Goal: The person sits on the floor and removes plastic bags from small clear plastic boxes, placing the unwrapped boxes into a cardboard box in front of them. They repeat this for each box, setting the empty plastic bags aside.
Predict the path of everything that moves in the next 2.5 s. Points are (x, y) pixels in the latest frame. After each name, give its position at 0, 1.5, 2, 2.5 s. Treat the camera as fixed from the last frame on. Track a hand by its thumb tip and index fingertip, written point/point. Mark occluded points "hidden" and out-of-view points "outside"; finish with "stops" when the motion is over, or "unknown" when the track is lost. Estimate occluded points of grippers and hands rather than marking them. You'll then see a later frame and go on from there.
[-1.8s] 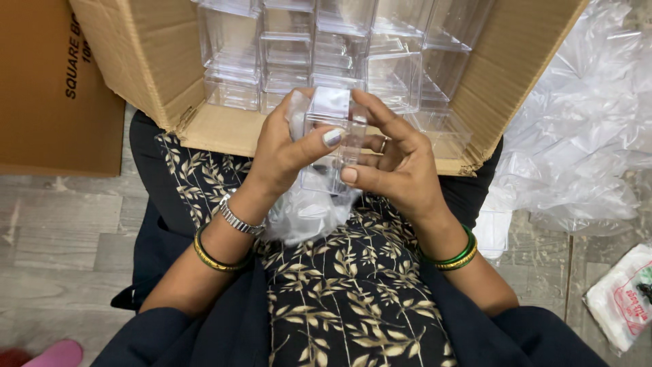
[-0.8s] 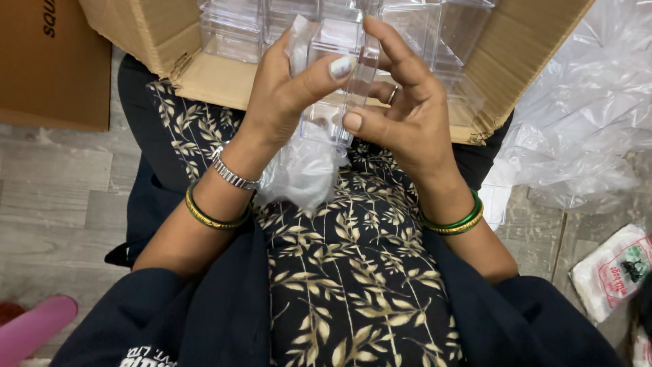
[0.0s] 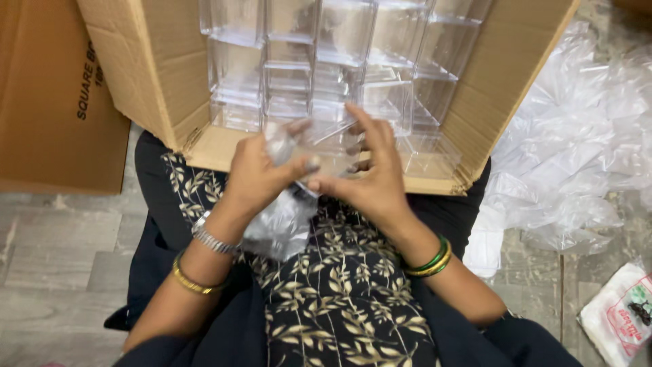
clear plastic box: (331, 148) outside hidden hidden
bunch of clear plastic bags: (280, 219) (195, 7) (180, 33) (164, 61)
left hand: (315, 163)/(309, 133) outside unknown
right hand: (314, 188)/(342, 111) outside outside (349, 17)/outside

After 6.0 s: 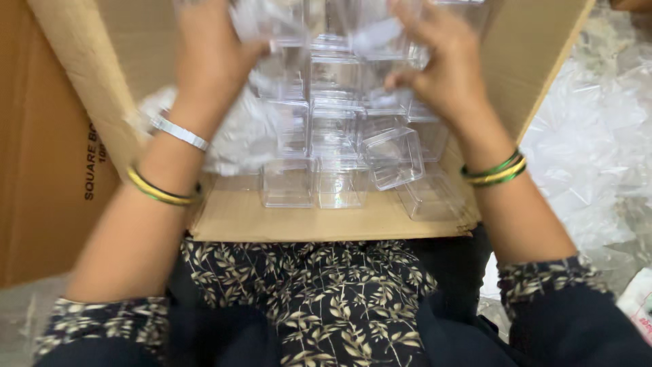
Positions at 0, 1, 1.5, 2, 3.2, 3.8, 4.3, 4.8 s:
bunch of clear plastic bags: (229, 131) (197, 179) (199, 183) (195, 180) (194, 182) (195, 185) (196, 178) (191, 171)
left hand: (265, 41)/outside (176, 99)/(116, 76) (173, 102)/(109, 75) (169, 100)/(101, 73) (170, 101)/(107, 81) (167, 107)/(107, 83) (175, 100)/(115, 77) (174, 119)/(158, 95)

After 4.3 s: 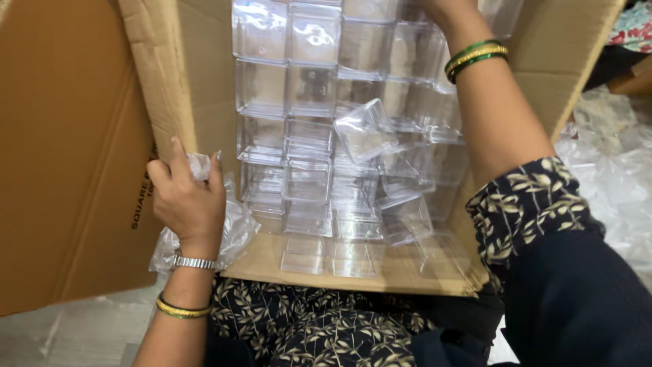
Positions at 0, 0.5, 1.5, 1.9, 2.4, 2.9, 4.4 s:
clear plastic box: hidden (413, 66) (371, 288) (380, 292) (378, 313) (381, 323) hidden
bunch of clear plastic bags: (226, 226) (226, 223) (323, 351) (330, 360) outside outside (347, 354)
left hand: (219, 158)/(175, 139) (218, 179)/(210, 160) (334, 275)/(362, 258) (364, 299)/(372, 266) (378, 333)/(374, 280) (381, 363)/(374, 277) (382, 282)/(378, 271)

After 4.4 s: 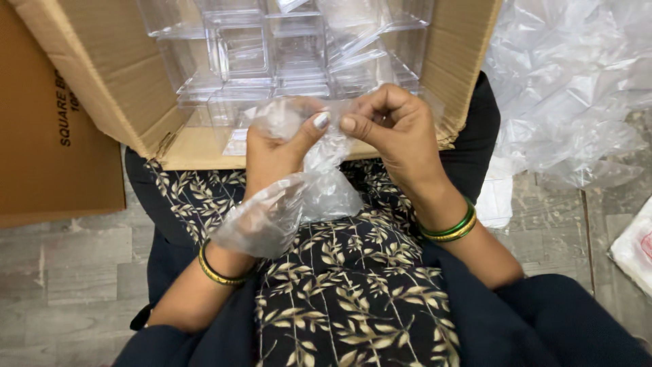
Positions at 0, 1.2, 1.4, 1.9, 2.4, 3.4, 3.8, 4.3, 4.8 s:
bunch of clear plastic bags: (301, 199) (277, 155) (348, 156) (356, 190) (348, 162) (323, 179) (307, 184) (306, 179) (305, 174)
clear plastic bag: hidden (358, 64) (373, 49) (408, 151) (518, 100) hidden hidden hidden hidden
left hand: (325, 118)/(321, 110) (349, 80)/(340, 80) (353, 68)/(337, 52) (372, 102)/(381, 116) (371, 103)/(353, 73) (307, 113)/(300, 112) (283, 132)/(287, 141) (285, 133)/(282, 142) (282, 107)/(264, 85)
right hand: (350, 121)/(360, 115) (397, 66)/(390, 47) (433, 70)/(432, 52) (426, 118)/(408, 86) (548, 98)/(554, 83) (328, 122)/(342, 112) (330, 139)/(326, 139) (335, 98)/(347, 85) (351, 102)/(342, 89)

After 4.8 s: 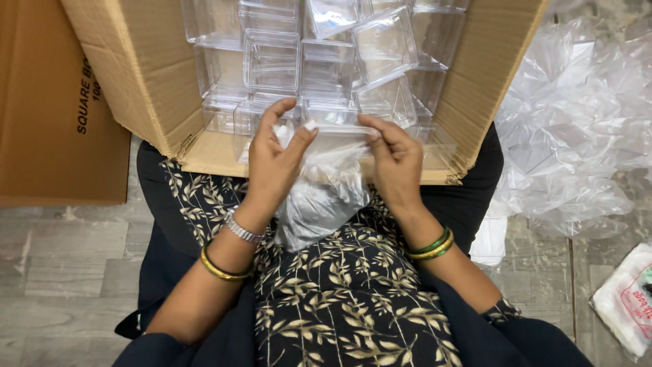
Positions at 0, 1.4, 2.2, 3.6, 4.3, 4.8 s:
bunch of clear plastic bags: (318, 194) (326, 178) (320, 192) (259, 200) (261, 199) (247, 198)
clear plastic bag: (341, 153) (597, 126) hidden hidden hidden hidden
clear plastic bag: hidden hidden hidden (275, 179) (292, 141) (346, 220)
left hand: (307, 128)/(292, 105) (320, 124)/(319, 101) (320, 150)/(311, 121) (222, 152)/(224, 148) (240, 115)/(240, 127) (313, 138)/(317, 153)
right hand: (370, 131)/(363, 118) (626, 148)/(641, 153) (587, 73)/(577, 78) (324, 153)/(329, 147) (312, 119)/(307, 98) (356, 167)/(326, 167)

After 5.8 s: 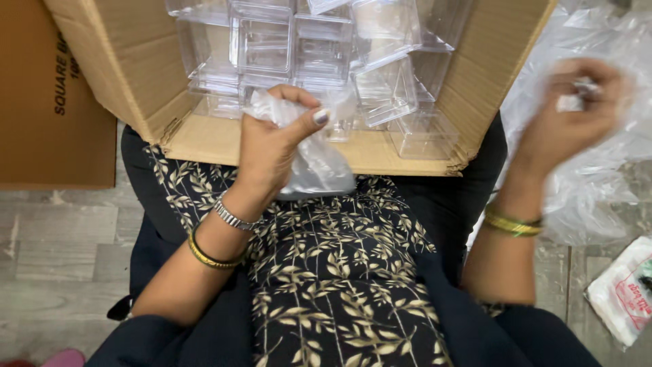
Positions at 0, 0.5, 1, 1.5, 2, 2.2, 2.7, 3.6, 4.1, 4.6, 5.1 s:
bunch of clear plastic bags: (316, 163) (325, 163) (321, 161) (308, 134) (309, 87) (311, 79) (313, 98) (333, 199) (337, 174) (335, 165) (338, 166)
clear plastic bag: hidden hidden hidden (340, 90) outside outside (342, 49) (394, 215) (587, 130) (560, 142) (543, 130)
left hand: (323, 117)/(311, 104) (302, 113)/(299, 98) (306, 118)/(295, 107) (266, 57)/(283, 75) outside outside (305, 5)/(306, 9) (375, 137)/(365, 162) (351, 110)/(344, 106) (337, 114)/(342, 89) (346, 119)/(355, 99)
right hand: (562, 73)/(579, 68) (355, 119)/(350, 112) (354, 114)/(351, 109) (400, 63)/(398, 68) outside outside (380, 37)/(378, 12) (401, 160)/(376, 151) (602, 146)/(615, 140) (531, 148)/(598, 160) (563, 109)/(611, 118)

